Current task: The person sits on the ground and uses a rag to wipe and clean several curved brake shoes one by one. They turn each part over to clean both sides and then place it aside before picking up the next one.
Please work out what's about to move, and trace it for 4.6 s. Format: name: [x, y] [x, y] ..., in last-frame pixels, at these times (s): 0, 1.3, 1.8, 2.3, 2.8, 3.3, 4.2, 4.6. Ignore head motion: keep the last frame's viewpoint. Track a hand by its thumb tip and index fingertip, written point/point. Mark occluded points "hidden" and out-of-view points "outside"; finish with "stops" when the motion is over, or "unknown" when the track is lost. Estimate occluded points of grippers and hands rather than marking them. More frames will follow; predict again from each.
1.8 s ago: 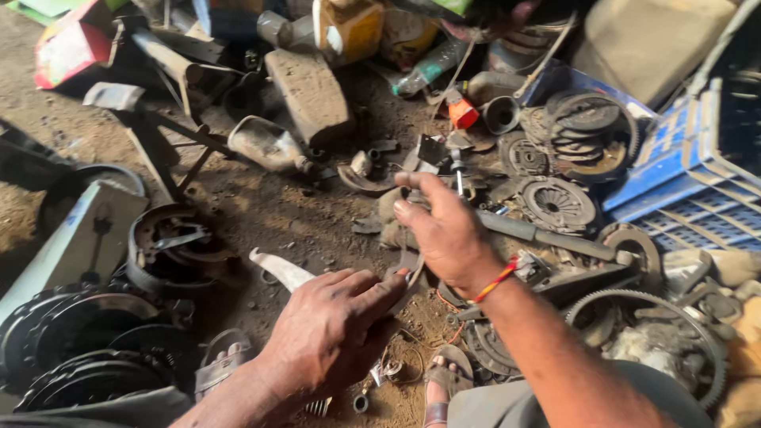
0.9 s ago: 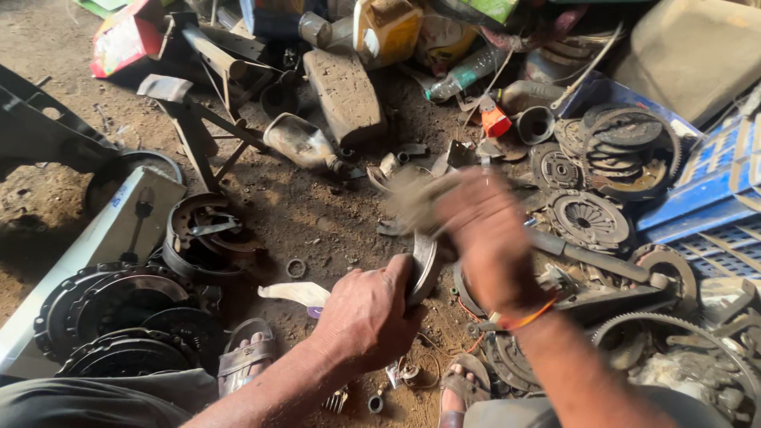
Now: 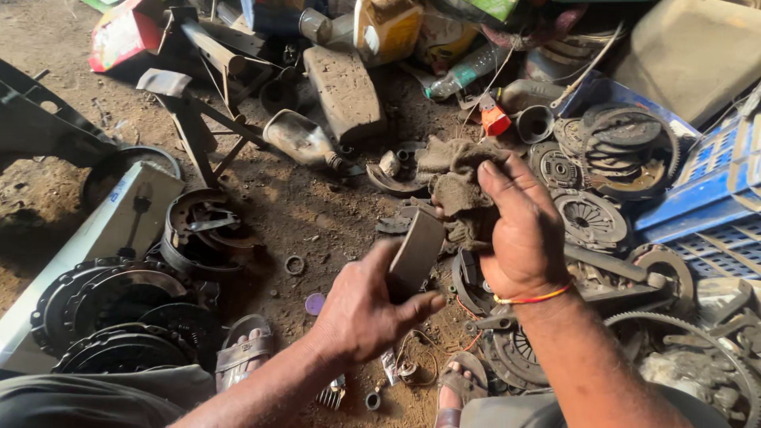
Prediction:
dirty brown rag: [461, 188] [405, 228] [357, 270] [383, 301] [395, 332] [374, 304] [461, 226] [425, 282]
curved brake shoe with lever: [414, 256] [377, 253] [332, 207] [281, 190] [345, 222] [350, 220] [390, 226] [385, 244]
left hand: [444, 296]/[414, 243] [352, 205]/[378, 222] [300, 175]/[332, 196] [232, 150]/[277, 143] [307, 175]/[345, 189] [367, 197]/[350, 186] [413, 240]/[395, 225] [399, 267]/[379, 249]
right hand: [491, 168]/[476, 152] [411, 209]/[406, 190] [355, 286]/[337, 261] [375, 265]/[371, 258] [369, 312]/[344, 245] [344, 321]/[358, 260] [469, 197]/[463, 174] [417, 245]/[413, 236]

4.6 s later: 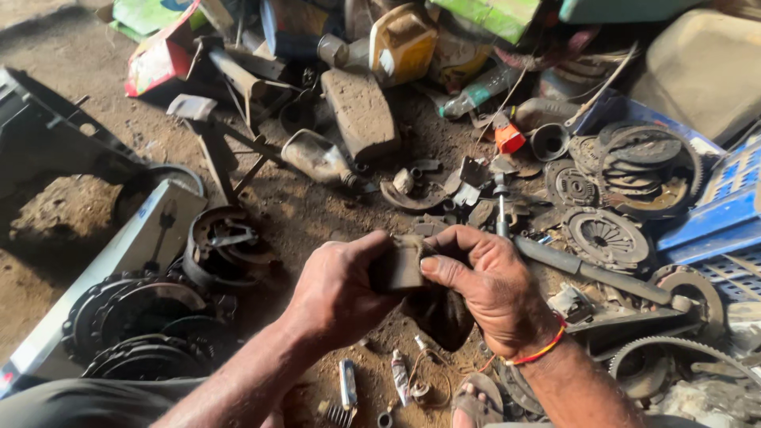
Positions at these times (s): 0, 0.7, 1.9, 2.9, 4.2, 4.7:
dirty brown rag: [438, 303] [433, 291] [423, 245] [388, 289] [395, 292] [378, 277]
curved brake shoe with lever: [398, 264] [401, 266] [409, 269] [386, 259] [385, 263] [354, 241]
left hand: [413, 288]/[393, 269] [423, 281]/[411, 257] [415, 255]/[426, 250] [362, 216]/[405, 237] [379, 216]/[412, 246] [328, 204]/[360, 219]
right hand: [430, 266]/[426, 257] [433, 260]/[419, 239] [420, 235]/[416, 225] [382, 297]/[380, 265] [390, 266]/[392, 247] [385, 294]/[377, 265]

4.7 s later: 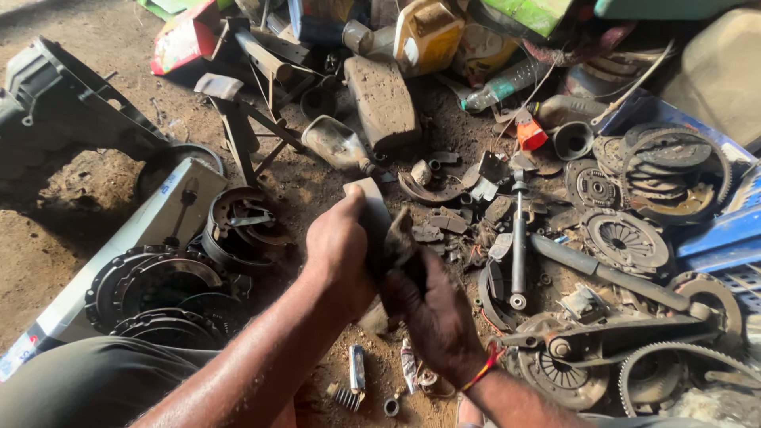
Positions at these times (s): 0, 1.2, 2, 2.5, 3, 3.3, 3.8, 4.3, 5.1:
dirty brown rag: [397, 262] [461, 281] [444, 323] [475, 240] [414, 293] [445, 251] [419, 294] [448, 238] [429, 314]
curved brake shoe with lever: [373, 226] [383, 216] [395, 235] [414, 244] [409, 252] [423, 257] [414, 253] [400, 234] [335, 179]
left hand: [350, 187]/[380, 204] [372, 183]/[389, 194] [381, 201]/[397, 225] [390, 227]/[417, 254] [392, 236]/[413, 264] [417, 228]/[432, 258] [403, 232]/[419, 258] [389, 204]/[402, 228] [305, 158]/[342, 167]
right hand: [405, 278]/[395, 251] [463, 242]/[464, 216] [459, 282]/[445, 290] [500, 213]/[487, 195] [429, 284]/[416, 277] [464, 248]/[453, 242] [440, 284]/[433, 274] [459, 248]/[450, 246] [438, 324]/[440, 329]

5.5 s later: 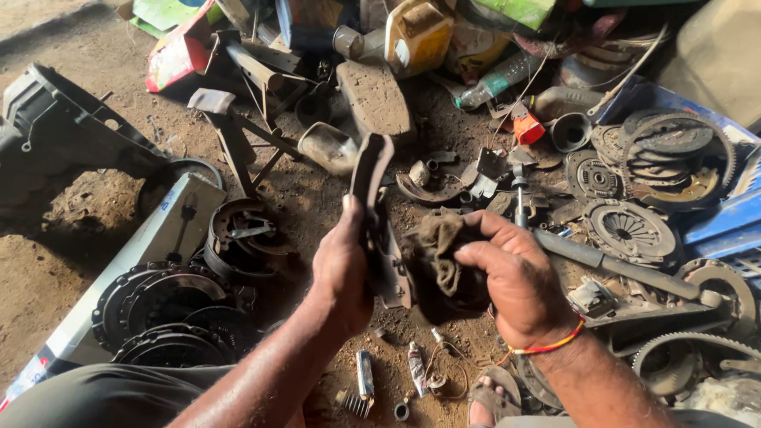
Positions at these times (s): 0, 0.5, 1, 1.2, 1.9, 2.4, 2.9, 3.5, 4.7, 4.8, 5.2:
dirty brown rag: [442, 264] [462, 257] [433, 299] [424, 315] [436, 317] [406, 311] [407, 304] [442, 284] [450, 255] [426, 247] [387, 295]
curved brake shoe with lever: [373, 214] [407, 181] [440, 206] [347, 154] [413, 197] [410, 208] [411, 221] [394, 181] [332, 165] [340, 172] [341, 184]
left hand: [348, 199]/[380, 222] [396, 188]/[392, 161] [432, 219]/[424, 184] [329, 148]/[336, 126] [391, 189]/[418, 177] [401, 213]/[404, 189] [403, 223]/[397, 203] [389, 181]/[388, 153] [309, 151]/[320, 135] [324, 154]/[331, 138] [321, 163]/[333, 149]
right hand: [463, 250]/[443, 229] [477, 234]/[458, 213] [443, 244]/[420, 247] [409, 284]/[390, 281] [435, 241]/[409, 221] [381, 294]/[380, 286] [408, 282]/[422, 297] [448, 235]/[435, 242] [481, 212]/[455, 224] [471, 243]/[443, 250] [378, 307]/[384, 258]

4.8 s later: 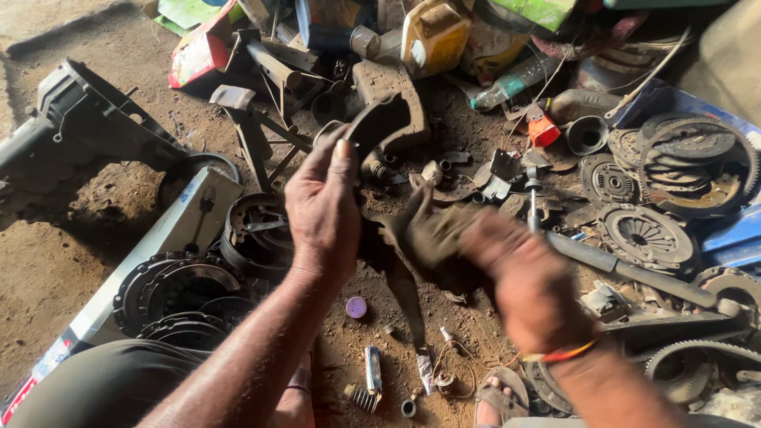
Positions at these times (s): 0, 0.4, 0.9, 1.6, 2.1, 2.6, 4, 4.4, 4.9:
dirty brown rag: [442, 240] [402, 288] [406, 304] [407, 304] [408, 299] [415, 295] [480, 266] [502, 231] [491, 244]
curved brake shoe with lever: [359, 166] [361, 178] [368, 186] [354, 189] [373, 200] [373, 191] [431, 267] [382, 216] [144, 138]
left hand: [345, 149]/[352, 133] [342, 157]/[352, 144] [347, 166]/[360, 171] [332, 173]/[344, 168] [359, 179]/[367, 171] [358, 166]/[365, 161] [424, 236]/[444, 255] [385, 190]/[385, 199] [175, 122]/[176, 125]
right hand: [487, 238]/[459, 244] [393, 299]/[399, 252] [424, 269]/[404, 244] [397, 285]/[396, 283] [393, 312]/[406, 282] [400, 308]/[406, 285] [458, 258]/[457, 257] [495, 208]/[496, 199] [480, 227]/[475, 217]

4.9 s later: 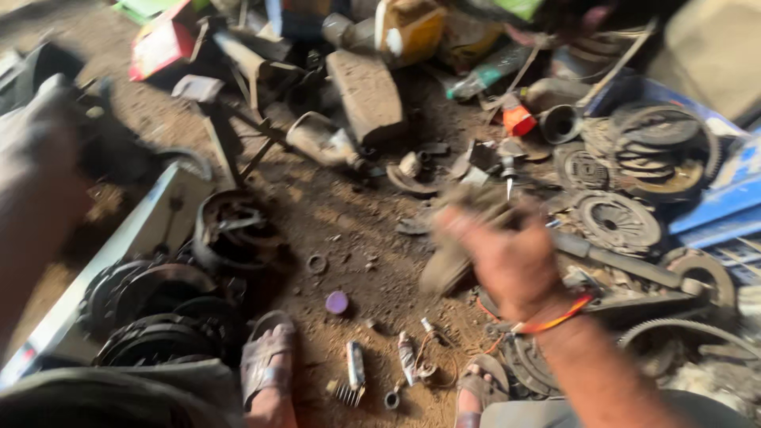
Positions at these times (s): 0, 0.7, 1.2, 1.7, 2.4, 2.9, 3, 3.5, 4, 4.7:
dirty brown rag: [464, 235] [373, 330] [437, 275] [444, 227] [421, 262] [441, 263] [451, 238] [454, 183] [399, 206] [383, 241]
curved brake shoe with lever: [101, 137] [169, 257] stops
curved rusty brake shoe: [413, 185] [413, 185] [413, 185] [411, 167] [419, 202] [385, 203] [379, 223] [382, 224] [362, 278] [359, 256]
left hand: [131, 118]/[133, 122] [339, 241]/[363, 192] [326, 294]/[340, 240] [350, 267]/[350, 250] [382, 219]/[356, 212] [394, 208]/[403, 228] [372, 210]/[385, 223] [383, 202]/[399, 232] [374, 216]/[394, 241] [363, 200]/[382, 227]
right hand: [452, 218]/[447, 208] [357, 339]/[386, 347] [435, 253]/[439, 242] [437, 205]/[432, 185] [430, 235]/[429, 233] [430, 226]/[430, 230] [461, 179]/[459, 184] [448, 187]/[453, 174] [400, 241]/[387, 231] [395, 284]/[380, 276]

